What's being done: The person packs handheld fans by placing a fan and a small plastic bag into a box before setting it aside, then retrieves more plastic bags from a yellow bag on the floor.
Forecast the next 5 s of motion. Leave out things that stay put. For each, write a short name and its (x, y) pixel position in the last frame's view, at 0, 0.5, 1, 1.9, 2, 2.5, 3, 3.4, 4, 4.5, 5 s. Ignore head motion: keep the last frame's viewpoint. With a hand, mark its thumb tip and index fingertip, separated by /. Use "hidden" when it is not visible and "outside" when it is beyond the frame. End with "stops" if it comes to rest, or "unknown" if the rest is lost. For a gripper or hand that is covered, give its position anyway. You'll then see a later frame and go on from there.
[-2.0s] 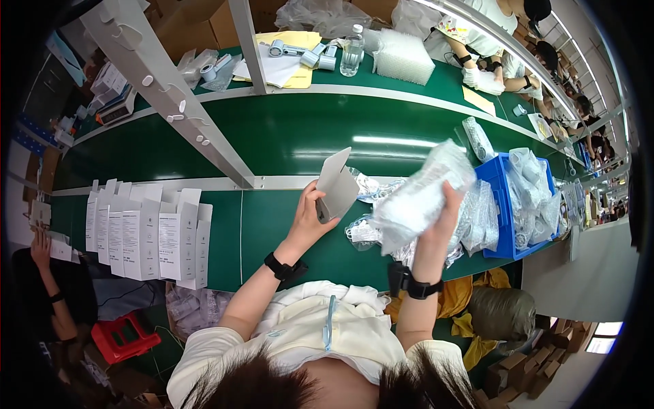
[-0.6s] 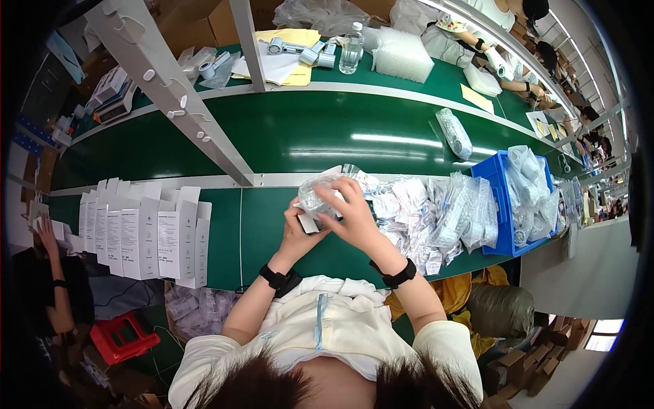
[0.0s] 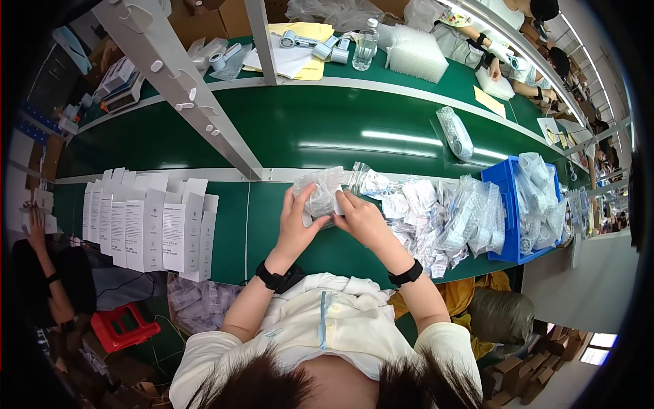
white cardboard box: (322, 208) (330, 201) (312, 206) (319, 168) (340, 127) (328, 81) stops
bubble-wrapped handheld fan: (321, 191) (329, 206) (310, 206) (319, 175) (342, 129) (330, 86) stops
small plastic accessory bag: (365, 179) (362, 180) (382, 185) (326, 184) (347, 144) (308, 104) (308, 104) (308, 104) (308, 104) (308, 104) hidden
white cardboard box: (182, 232) (182, 232) (182, 232) (186, 232) (208, 236) (295, 243) (298, 203) (341, 176) (336, 205) (334, 201) (325, 202)
bubble-wrapped handheld fan: (455, 133) (455, 133) (455, 133) (455, 133) (455, 133) (394, 114) (381, 116) (412, 145) (355, 159) (338, 205) (311, 216)
small plastic accessory bag: hidden hidden hidden hidden hidden hidden hidden hidden hidden (423, 188) (349, 220)
left hand: (324, 218)/(308, 185) (314, 220)/(319, 209) (312, 203)/(308, 199) (202, 252)/(183, 214) (227, 264)/(207, 223) (298, 248)/(293, 213) (298, 227)/(289, 183) (341, 215)/(329, 178) (346, 222)/(321, 200) (332, 225)/(321, 203) (320, 203)/(315, 198)
right hand: (338, 214)/(339, 192) (368, 184)/(370, 164) (390, 185)/(391, 178) (324, 202)/(335, 163) (335, 167)/(349, 134) (389, 133)/(405, 113) (382, 127)/(392, 110) (431, 151)/(435, 137) (353, 191)/(360, 163) (417, 192)/(422, 185) (386, 200)/(383, 192)

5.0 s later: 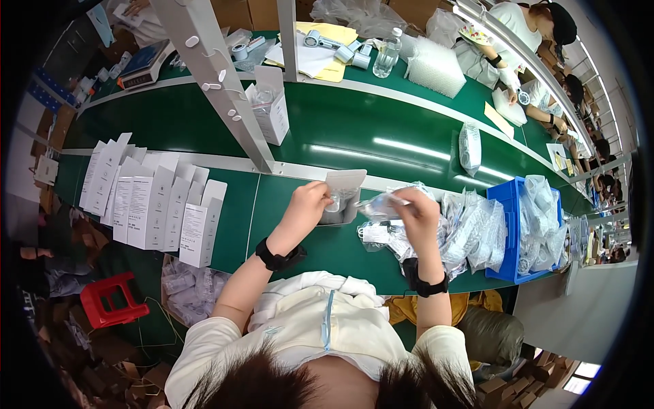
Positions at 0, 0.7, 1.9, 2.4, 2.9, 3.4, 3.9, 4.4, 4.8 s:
white cardboard box: (340, 198) (336, 197) (336, 185) (370, 100) (351, 101) stops
bubble-wrapped handheld fan: (335, 204) (330, 202) (338, 178) (372, 92) (350, 94) stops
small plastic accessory bag: (381, 206) (327, 208) (338, 185) (372, 95) (349, 98) stops
white cardboard box: (201, 226) (201, 226) (221, 223) (293, 244) (330, 195) (359, 184) (327, 193) (316, 204) (320, 207)
bubble-wrapped handheld fan: (470, 148) (470, 148) (470, 148) (470, 148) (407, 127) (423, 178) (339, 198) (324, 212) (319, 215)
left hand: (331, 201)/(327, 196) (329, 197)/(326, 191) (235, 241)/(215, 212) (292, 248)/(288, 214) (320, 225)/(323, 187) (356, 211)/(345, 184) (332, 221)/(309, 196) (312, 226)/(308, 212) (312, 212)/(309, 207)
right hand: (396, 205)/(395, 196) (346, 228)/(340, 216) (331, 224)/(349, 181) (362, 143)/(379, 112) (402, 134)/(417, 114) (441, 171)/(444, 159) (352, 211)/(355, 190) (423, 202)/(429, 199) (433, 191)/(432, 194)

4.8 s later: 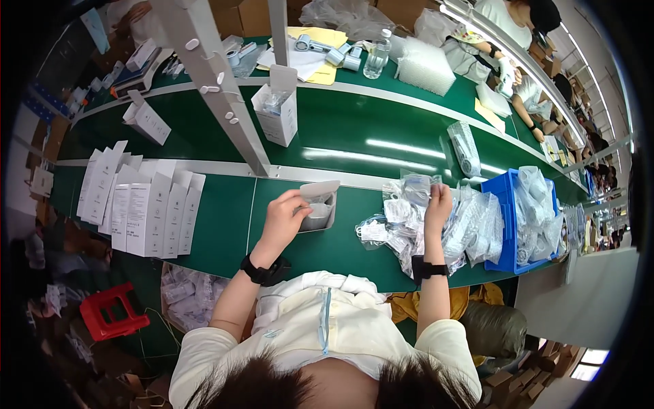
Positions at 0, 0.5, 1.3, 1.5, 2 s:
white cardboard box: (318, 207) (314, 203) (316, 200) (317, 204) (356, 145)
bubble-wrapped handheld fan: (318, 213) (316, 212) (313, 211) (313, 211) (357, 142)
small plastic accessory bag: (419, 189) (307, 216) (309, 217) (313, 216) (355, 150)
white cardboard box: (147, 214) (147, 214) (147, 214) (147, 214) (260, 223)
left hand: (311, 212)/(307, 207) (305, 202)/(303, 196) (305, 204)/(301, 192) (195, 200)/(168, 174) (262, 262)/(239, 214)
right hand: (428, 187)/(428, 190) (325, 215)/(309, 210) (318, 233)/(308, 215) (320, 235)/(321, 199) (346, 167)/(388, 132)

